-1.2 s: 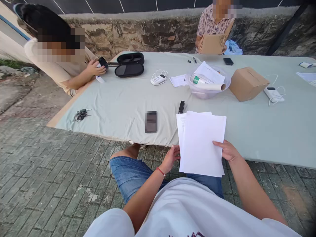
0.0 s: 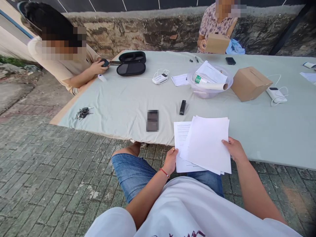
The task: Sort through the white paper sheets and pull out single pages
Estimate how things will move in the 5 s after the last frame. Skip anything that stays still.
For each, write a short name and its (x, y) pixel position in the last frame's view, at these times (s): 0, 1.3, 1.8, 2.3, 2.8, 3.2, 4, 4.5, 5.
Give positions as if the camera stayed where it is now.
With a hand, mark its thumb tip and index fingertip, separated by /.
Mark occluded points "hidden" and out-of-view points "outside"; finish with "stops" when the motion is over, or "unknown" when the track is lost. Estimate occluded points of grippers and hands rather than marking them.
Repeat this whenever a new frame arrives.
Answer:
stack of white paper sheets: (203, 145) (197, 147) (207, 144) (207, 141) (207, 142) (204, 143) (197, 147) stops
right hand: (222, 141)/(220, 139) (210, 142)/(211, 141) (228, 139)/(229, 138) (229, 139)/(229, 137) (227, 139)/(226, 137) (222, 140)/(222, 138) (212, 141)/(212, 140) (212, 141)/(213, 141) (217, 142)/(217, 143)

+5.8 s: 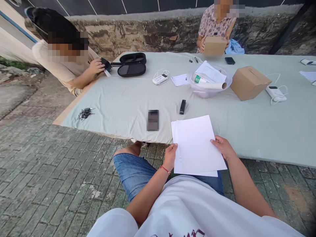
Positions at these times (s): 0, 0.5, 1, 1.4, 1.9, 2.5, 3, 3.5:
stack of white paper sheets: (197, 146) (200, 145) (195, 145) (197, 144) (196, 144) (196, 144) (192, 143) (191, 141)
left hand: (178, 144)/(179, 148) (178, 144)/(177, 147) (179, 143)/(179, 147) (180, 144)/(181, 145) (180, 144)/(180, 146) (180, 144)/(179, 145) (175, 142)/(170, 135) (173, 139)/(176, 140)
right hand: (211, 140)/(210, 140) (219, 139)/(220, 140) (211, 140)/(210, 142) (215, 140)/(214, 142) (213, 140)/(212, 141) (220, 154)/(217, 157) (208, 155)/(208, 155) (210, 153)/(209, 153)

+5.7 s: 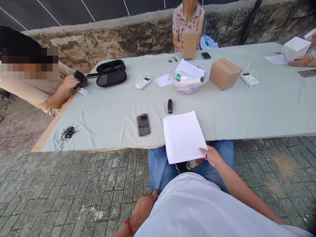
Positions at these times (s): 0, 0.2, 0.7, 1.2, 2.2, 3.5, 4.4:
right hand: (199, 148)/(198, 146) (198, 148)/(197, 146) (197, 148)/(196, 146) (225, 164)/(232, 165) (225, 177)/(229, 183) (204, 146)/(202, 146) (207, 147)/(206, 146)

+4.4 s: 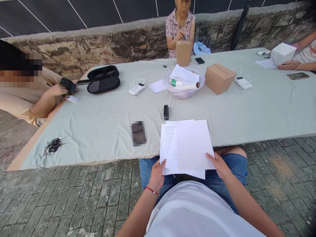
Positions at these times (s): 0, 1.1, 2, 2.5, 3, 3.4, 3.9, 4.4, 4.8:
stack of white paper sheets: (186, 147) (181, 150) (181, 151) (180, 152) (181, 149) (180, 151) (178, 152) (174, 116) (176, 119)
left hand: (168, 159)/(168, 157) (165, 158)/(167, 159) (164, 158)/(166, 158) (164, 156)/(166, 156) (163, 156)/(165, 156) (161, 155)/(164, 155) (165, 155)/(166, 151) (157, 129)/(157, 120) (161, 121)/(160, 113)
right hand: (206, 154)/(205, 153) (194, 152)/(192, 151) (196, 151)/(194, 148) (195, 152)/(194, 151) (198, 150)/(198, 151) (196, 153)/(195, 153) (193, 154)/(192, 152) (194, 133)/(191, 125) (191, 125)/(188, 120)

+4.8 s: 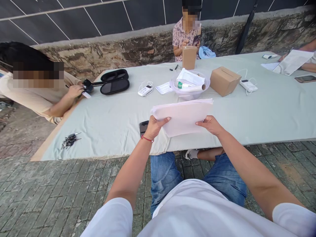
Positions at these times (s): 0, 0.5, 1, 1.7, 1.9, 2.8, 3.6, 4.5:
stack of white paper sheets: (183, 117) (187, 121) (190, 129) (186, 141) (185, 134) (191, 144) (190, 148) (188, 150)
left hand: (169, 119)/(169, 112) (173, 125)/(173, 119) (178, 136)/(178, 134) (173, 134)/(174, 131) (173, 130)/(174, 128) (180, 127)/(185, 129) (182, 127)/(185, 129) (182, 129)/(184, 131)
right hand: (197, 124)/(194, 119) (197, 125)/(193, 120) (196, 130)/(193, 123) (201, 153)/(198, 152) (202, 139)/(200, 136) (180, 123)/(178, 119) (180, 120)/(179, 123) (179, 124)/(176, 125)

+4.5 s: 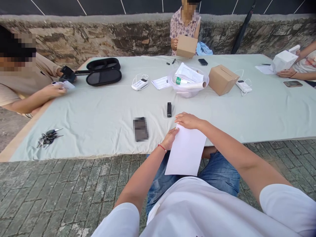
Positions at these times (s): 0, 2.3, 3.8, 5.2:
stack of white paper sheets: (187, 149) (183, 143) (185, 143) (187, 139)
left hand: (181, 128)/(182, 130) (169, 123)/(169, 127) (168, 122)/(167, 128) (169, 121)/(170, 127)
right hand: (177, 123)/(174, 123) (193, 123)/(191, 125) (193, 126)/(191, 123) (197, 123)/(196, 123)

